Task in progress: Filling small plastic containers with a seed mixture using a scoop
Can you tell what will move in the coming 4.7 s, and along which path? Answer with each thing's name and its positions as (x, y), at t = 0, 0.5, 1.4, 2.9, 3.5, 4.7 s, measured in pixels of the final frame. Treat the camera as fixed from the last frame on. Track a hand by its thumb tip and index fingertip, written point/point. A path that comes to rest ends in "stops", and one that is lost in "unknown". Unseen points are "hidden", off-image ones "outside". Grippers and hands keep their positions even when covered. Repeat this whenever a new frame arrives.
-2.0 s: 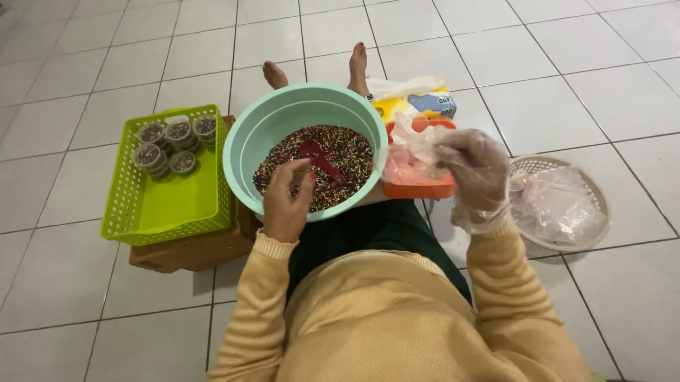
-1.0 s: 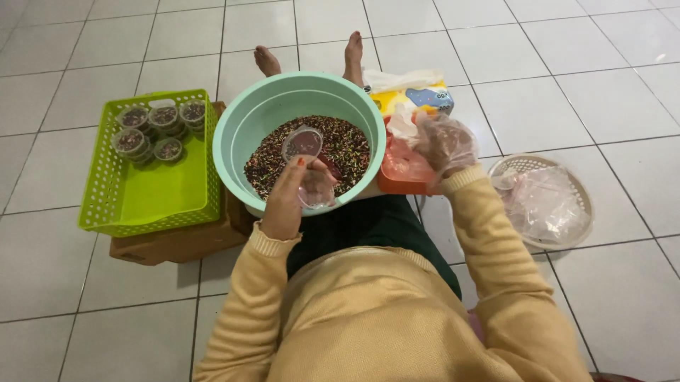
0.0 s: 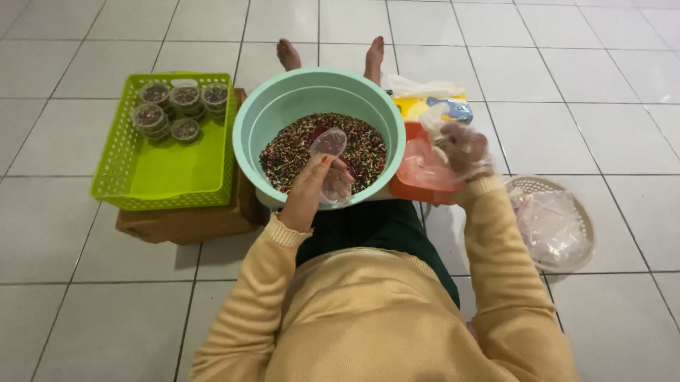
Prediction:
small clear plastic cup with hinged lid: (334, 183) (341, 180) (340, 171) (285, 135) (287, 136) (290, 137)
crumpled white tissue: (436, 123) (398, 153) (345, 185) (435, 148) stops
left hand: (324, 159)/(343, 165) (331, 158)/(349, 162) (330, 157)/(351, 156) (270, 108)/(280, 113) (274, 110)/(282, 115) (282, 113)/(291, 121)
right hand: (442, 137)/(441, 127) (406, 153)/(396, 142) (331, 213)/(337, 201) (336, 177)/(351, 159) (345, 144)/(351, 143) (335, 119)/(327, 116)

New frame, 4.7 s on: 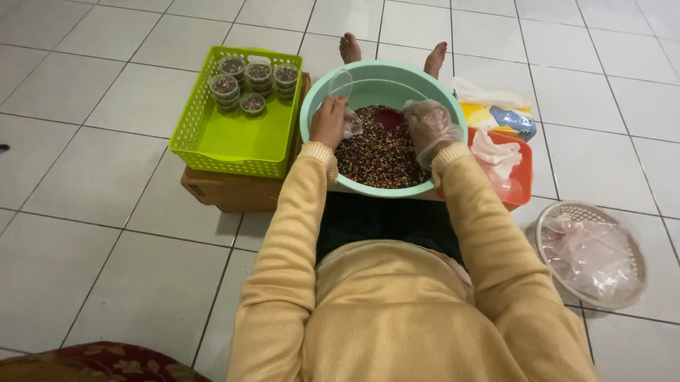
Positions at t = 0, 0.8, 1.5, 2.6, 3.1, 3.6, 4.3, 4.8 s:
dark red scoop: (391, 120) (371, 98) (389, 116) (386, 121) (374, 102) (380, 118) (387, 102) (386, 113)
right hand: (396, 111)/(389, 108) (396, 100)/(384, 88) (406, 117)/(397, 113) (395, 122)/(390, 114) (397, 95)/(383, 98) (393, 112)/(385, 108) (405, 107)/(401, 95) (400, 112)/(396, 110)

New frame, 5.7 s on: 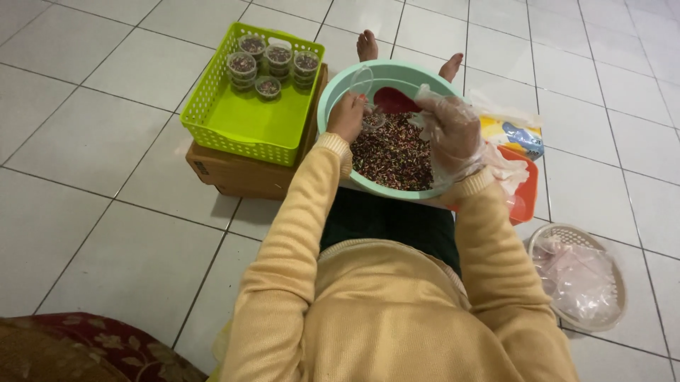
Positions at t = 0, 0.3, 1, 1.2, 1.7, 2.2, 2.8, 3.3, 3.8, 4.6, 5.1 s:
dark red scoop: (395, 101) (401, 113) (405, 117) (406, 98) (406, 119) (404, 117) (404, 109) (403, 119) (402, 101) (413, 129) (413, 105)
right hand: (420, 102)/(419, 91) (427, 100)/(454, 55) (423, 114)/(417, 108) (438, 99)/(431, 96) (421, 120)/(417, 114) (432, 113)/(425, 108) (420, 104)/(418, 103) (432, 109)/(417, 116) (425, 107)/(422, 102) (426, 119)/(424, 114) (439, 112)/(433, 106)

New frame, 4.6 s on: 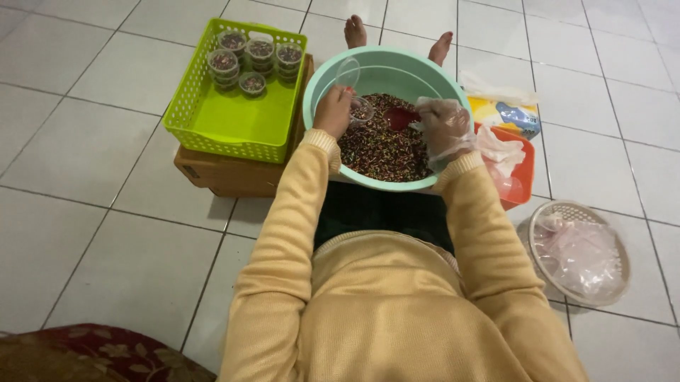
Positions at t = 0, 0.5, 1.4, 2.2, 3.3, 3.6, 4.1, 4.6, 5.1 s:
dark red scoop: (402, 118) (398, 93) (394, 118) (391, 102) (374, 96) (389, 110) (389, 120) (399, 99) (398, 108)
right hand: (414, 106)/(412, 102) (425, 99)/(418, 93) (409, 111)/(405, 107) (405, 98)/(407, 94) (409, 102)/(400, 95) (403, 105)/(396, 101) (405, 115)/(399, 109) (432, 90)/(422, 91) (415, 104)/(412, 101)

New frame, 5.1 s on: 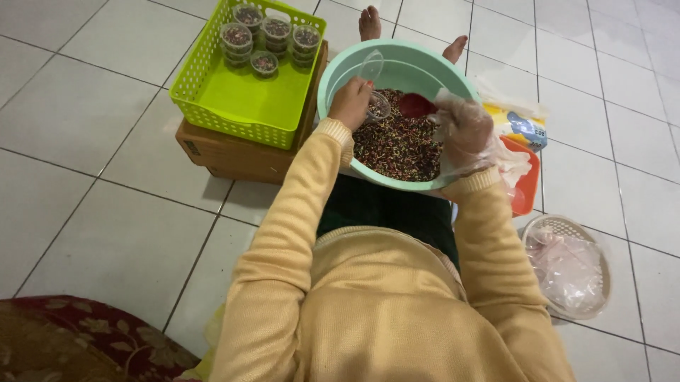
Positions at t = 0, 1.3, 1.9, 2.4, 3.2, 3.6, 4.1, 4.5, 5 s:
dark red scoop: (416, 105) (415, 116) (413, 99) (408, 116) (420, 88) (410, 101) (407, 112) (420, 89) (413, 105)
right hand: (434, 103)/(431, 100) (443, 112)/(433, 104) (428, 102)/(427, 93) (427, 110)/(423, 104) (449, 89)/(439, 86) (429, 101)/(425, 93) (420, 100)/(414, 99) (450, 87)/(441, 83) (431, 103)/(426, 95)

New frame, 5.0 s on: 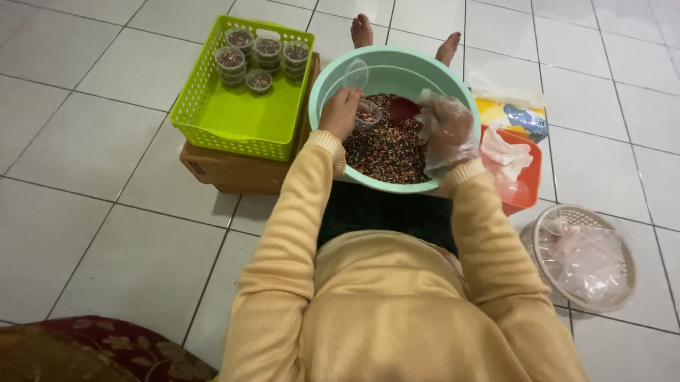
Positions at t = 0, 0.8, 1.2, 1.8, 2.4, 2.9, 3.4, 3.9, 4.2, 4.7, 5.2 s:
dark red scoop: (404, 109) (404, 115) (392, 97) (401, 127) (400, 93) (394, 113) (400, 119) (391, 93) (402, 114) (402, 122) (393, 97)
right hand: (422, 106)/(416, 98) (422, 106)/(415, 102) (419, 105)/(418, 93) (416, 123)/(414, 117) (426, 95)/(420, 89) (408, 108)/(403, 106) (426, 103)/(420, 103) (426, 95)/(420, 92) (411, 115)/(411, 107) (424, 112)/(417, 106) (429, 101)/(420, 94)

